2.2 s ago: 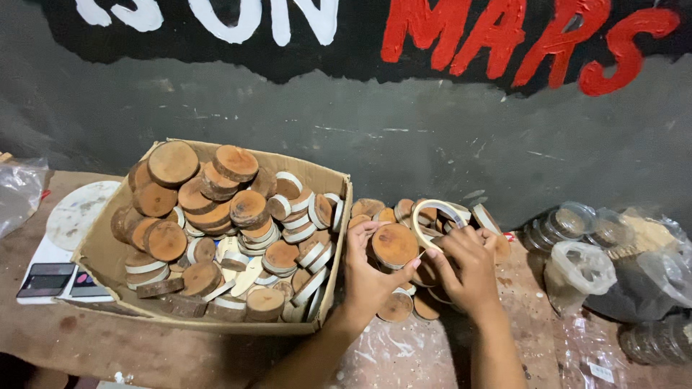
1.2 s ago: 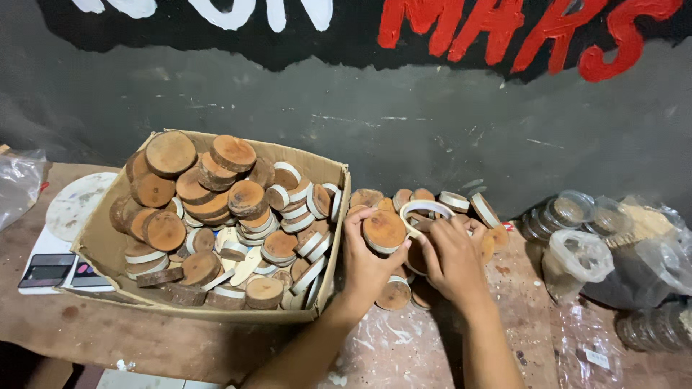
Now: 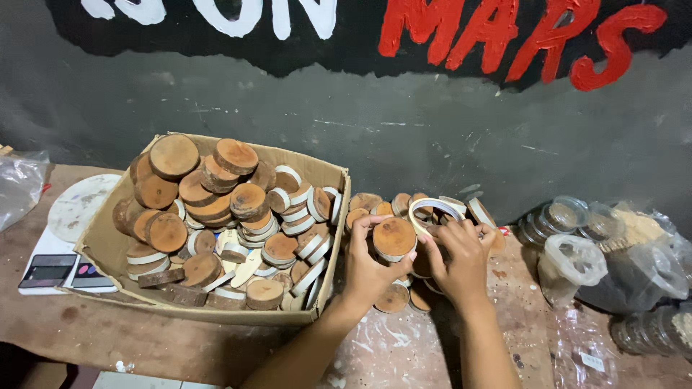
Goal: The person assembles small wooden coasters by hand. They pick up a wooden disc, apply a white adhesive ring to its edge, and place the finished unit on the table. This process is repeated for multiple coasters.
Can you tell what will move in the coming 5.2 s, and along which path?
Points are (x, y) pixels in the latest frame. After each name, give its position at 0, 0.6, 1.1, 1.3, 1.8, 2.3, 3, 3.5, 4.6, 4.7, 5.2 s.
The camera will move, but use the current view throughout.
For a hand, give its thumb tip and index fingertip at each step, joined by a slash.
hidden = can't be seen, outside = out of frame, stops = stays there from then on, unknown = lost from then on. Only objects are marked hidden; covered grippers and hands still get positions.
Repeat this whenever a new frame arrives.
roll of white tape: (437, 220) (430, 225) (433, 231) (430, 228) (428, 234) (425, 237) (416, 231) (409, 230) (438, 225) (438, 225) (432, 226)
wooden disc with taped edge: (394, 239) (383, 240) (383, 242) (382, 242) (381, 246) (379, 250) (384, 246) (382, 246) (359, 227) stops
left hand: (414, 256)/(381, 220) (403, 253)/(381, 223) (405, 254)/(382, 231) (404, 255)/(384, 228) (401, 255)/(382, 237) (395, 258)/(372, 244) (377, 239)/(374, 232) (373, 231)/(375, 230) (396, 255)/(400, 227) (389, 265)/(401, 229) (383, 270)/(407, 232)
right hand: (423, 238)/(429, 238) (410, 246)/(412, 241) (410, 255)/(415, 252) (406, 256)/(406, 247) (411, 259)/(407, 254) (410, 260)/(400, 252) (421, 256)/(421, 252) (407, 255)/(412, 249) (428, 253)/(438, 247) (427, 255)/(435, 248) (423, 254)/(432, 247)

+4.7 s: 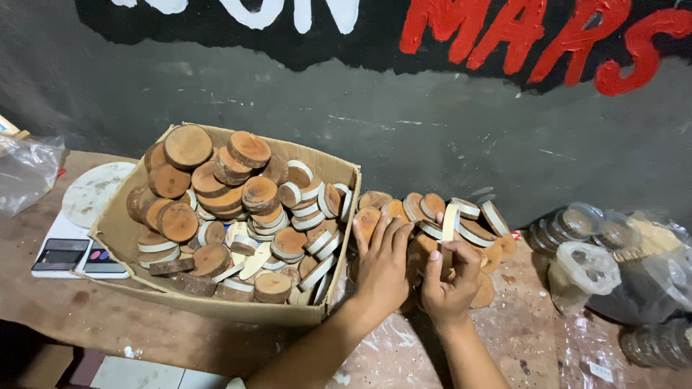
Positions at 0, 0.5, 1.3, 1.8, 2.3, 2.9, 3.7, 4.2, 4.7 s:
roll of white tape: (449, 225) (443, 225) (483, 233) (467, 230) (433, 228) (442, 224) (430, 228) (430, 229) (434, 238)
wooden disc with bark edge: (259, 191) (259, 191) (266, 191) (270, 191) (354, 216) (425, 280) (410, 264) (410, 262) (408, 256)
left hand: (397, 263)/(410, 227) (391, 268)/(416, 230) (306, 214)/(305, 182) (281, 205)/(251, 175) (366, 249)/(351, 187) (427, 322)/(433, 252) (416, 296)/(420, 239) (414, 286)/(419, 243) (402, 270)/(416, 239)
right hand: (437, 254)/(445, 247) (433, 253)/(442, 247) (461, 255)/(477, 252) (448, 251)/(460, 246) (421, 261)/(429, 255) (426, 263)/(443, 243) (425, 265)/(433, 247) (422, 263)/(433, 245) (422, 260)/(429, 229)

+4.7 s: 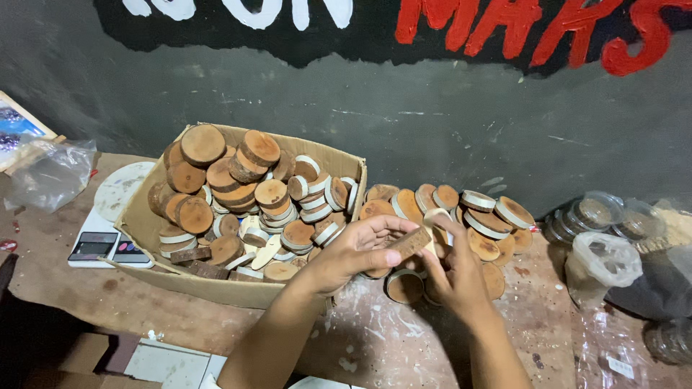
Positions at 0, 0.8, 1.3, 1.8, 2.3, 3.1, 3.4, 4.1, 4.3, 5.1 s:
roll of white tape: (437, 229) (486, 215) (466, 227) (472, 231) (455, 222) (439, 229) (441, 229) (451, 230) (452, 228) (457, 228)
wooden disc with bark edge: (409, 245) (418, 246) (423, 229) (424, 232) (406, 228) (399, 225) (400, 227) (402, 226) stops
left hand: (398, 257)/(416, 229) (401, 231)/(441, 237) (391, 215)/(436, 232) (429, 257)/(412, 214) (414, 244)/(390, 218) (402, 228)/(385, 217) (405, 231)/(385, 217) (414, 239)/(387, 217) (420, 241)/(395, 212) (426, 243)/(396, 216)
right hand: (425, 251)/(432, 221) (495, 217)/(479, 214) (441, 231)/(459, 221) (445, 230)/(466, 219) (462, 224)/(449, 234) (424, 238)/(417, 246) (421, 237)/(417, 247) (424, 240)/(422, 250) stops

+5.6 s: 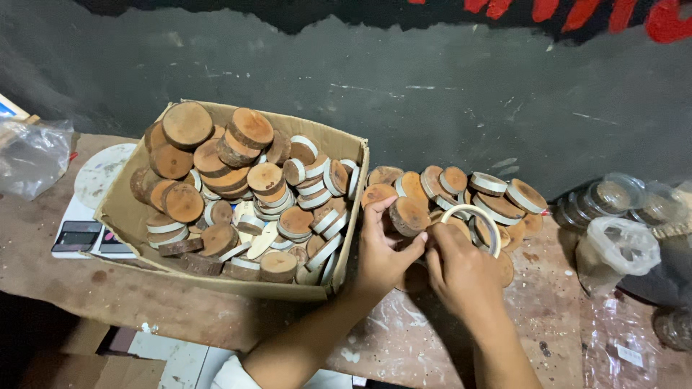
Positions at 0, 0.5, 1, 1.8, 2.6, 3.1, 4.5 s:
roll of white tape: (471, 230) (466, 238) (479, 231) (476, 229) (474, 230) (448, 245) (458, 225)
left hand: (424, 237)/(397, 200) (425, 244)/(395, 208) (417, 243)/(393, 211) (425, 239)/(401, 210) (428, 241)/(406, 213) (420, 244)/(399, 209) (427, 245)/(387, 204)
right hand: (432, 246)/(435, 242) (434, 252)/(432, 245) (442, 245)/(441, 227) (441, 243)/(441, 223) (442, 243)/(444, 231) (441, 255)/(434, 215) (444, 249)/(446, 255)

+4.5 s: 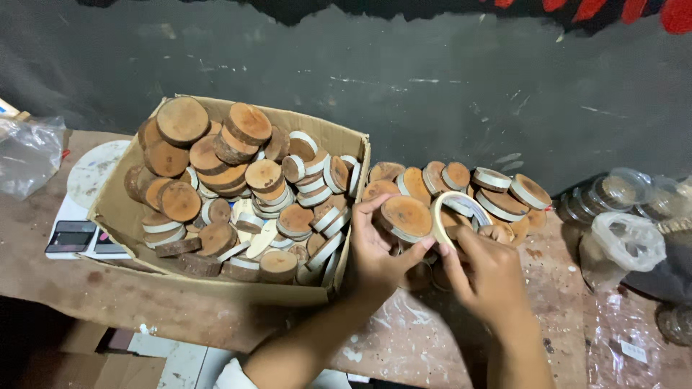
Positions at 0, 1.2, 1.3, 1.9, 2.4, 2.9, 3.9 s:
roll of white tape: (462, 221) (476, 211) (474, 214) (461, 223) (468, 218) (468, 214) (459, 213)
left hand: (431, 242)/(389, 201) (435, 248)/(399, 202) (430, 246)/(395, 204) (411, 241)/(387, 200) (432, 255)/(400, 205) (423, 247)/(404, 202) (432, 246)/(406, 194)
right hand: (448, 246)/(449, 252) (447, 233)/(456, 242) (442, 237)/(453, 244) (446, 254)/(444, 245) (449, 235)/(465, 246) (450, 230)/(463, 248) (452, 228)/(453, 232)

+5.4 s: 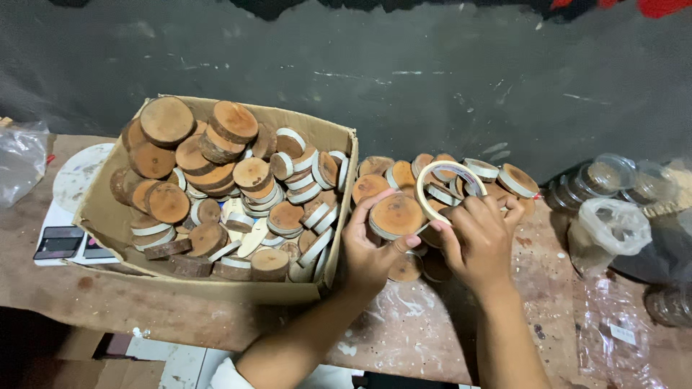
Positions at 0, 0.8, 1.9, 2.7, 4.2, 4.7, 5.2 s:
left hand: (423, 237)/(391, 190) (424, 236)/(389, 190) (419, 242)/(395, 195) (417, 243)/(382, 203) (419, 238)/(386, 194) (425, 236)/(382, 198) (417, 228)/(379, 184)
right hand: (439, 224)/(450, 227) (432, 224)/(443, 226) (437, 222)/(454, 232) (437, 222)/(459, 236) (435, 226)/(445, 229) (430, 226)/(437, 234) (439, 231)/(436, 232)

